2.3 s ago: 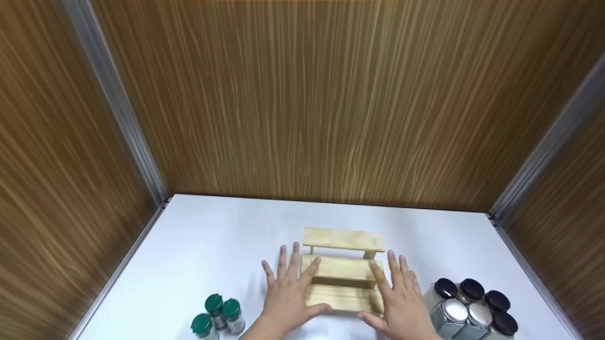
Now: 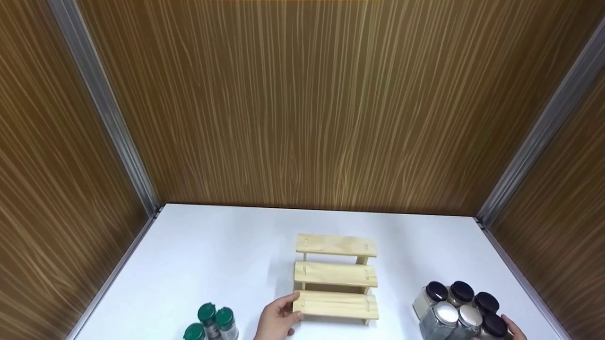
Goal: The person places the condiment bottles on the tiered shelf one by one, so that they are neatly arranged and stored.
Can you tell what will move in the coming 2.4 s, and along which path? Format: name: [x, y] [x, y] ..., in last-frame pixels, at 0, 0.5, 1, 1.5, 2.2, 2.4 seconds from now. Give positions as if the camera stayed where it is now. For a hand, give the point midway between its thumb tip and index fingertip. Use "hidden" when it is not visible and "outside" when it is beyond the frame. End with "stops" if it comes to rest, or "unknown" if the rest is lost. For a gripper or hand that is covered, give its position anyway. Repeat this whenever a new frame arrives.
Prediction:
black-capped jar of pale green spice: [490, 330] [503, 326] [515, 322] [487, 286] [400, 242] [371, 237]

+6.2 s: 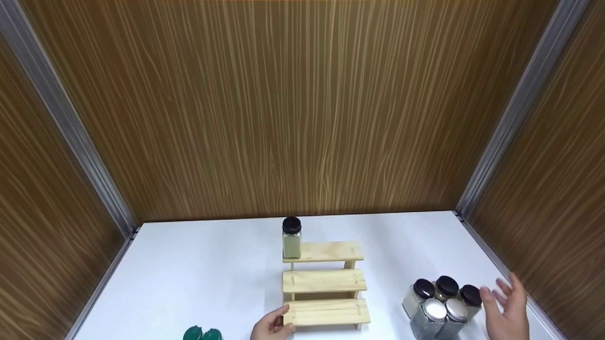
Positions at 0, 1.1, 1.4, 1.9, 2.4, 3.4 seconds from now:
black-capped jar of olive spice: [468, 300] [467, 300] [468, 299] [472, 299] [483, 295] [411, 240]
right hand: [502, 276] [470, 295] [471, 294] [476, 292] [491, 286] [417, 229]

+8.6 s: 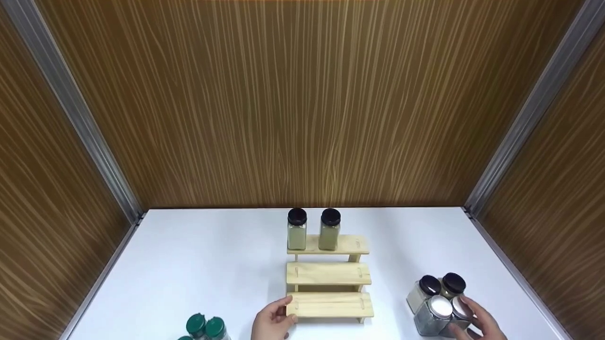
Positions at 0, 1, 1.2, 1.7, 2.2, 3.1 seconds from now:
silver-capped jar of dried herbs: [458, 316] [463, 325] [470, 319] [461, 298] [413, 261] [365, 230]
right hand: [460, 307] [465, 313] [471, 306] [463, 283] [417, 248] [368, 217]

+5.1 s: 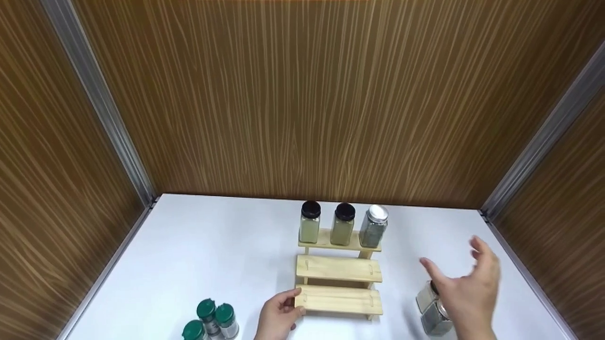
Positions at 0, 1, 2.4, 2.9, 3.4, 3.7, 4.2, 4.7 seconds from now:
silver-capped jar of dried herbs: [435, 319] [435, 319] [427, 315] [385, 276] [342, 258] [327, 256] [312, 254] [309, 255]
right hand: [451, 248] [458, 306] [429, 304] [389, 267] [347, 249] [331, 245] [315, 244] [311, 244]

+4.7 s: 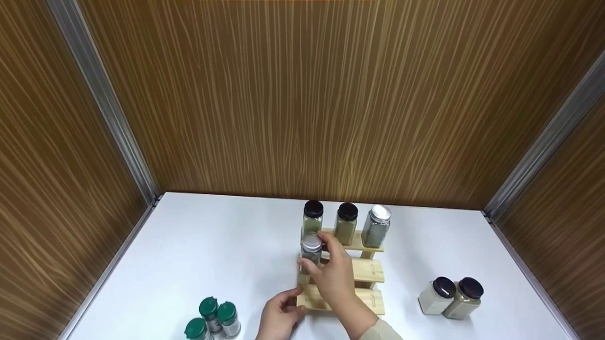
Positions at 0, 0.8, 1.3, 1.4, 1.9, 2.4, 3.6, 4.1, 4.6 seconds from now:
black-capped jar of tan spice: [464, 298] [464, 298] [464, 298] [464, 298] [464, 298] [466, 298] [460, 295] [404, 269] [371, 257]
right hand: [313, 244] [349, 257] [456, 265] [472, 268] [474, 283] [467, 287] [467, 284] [412, 257] [377, 246]

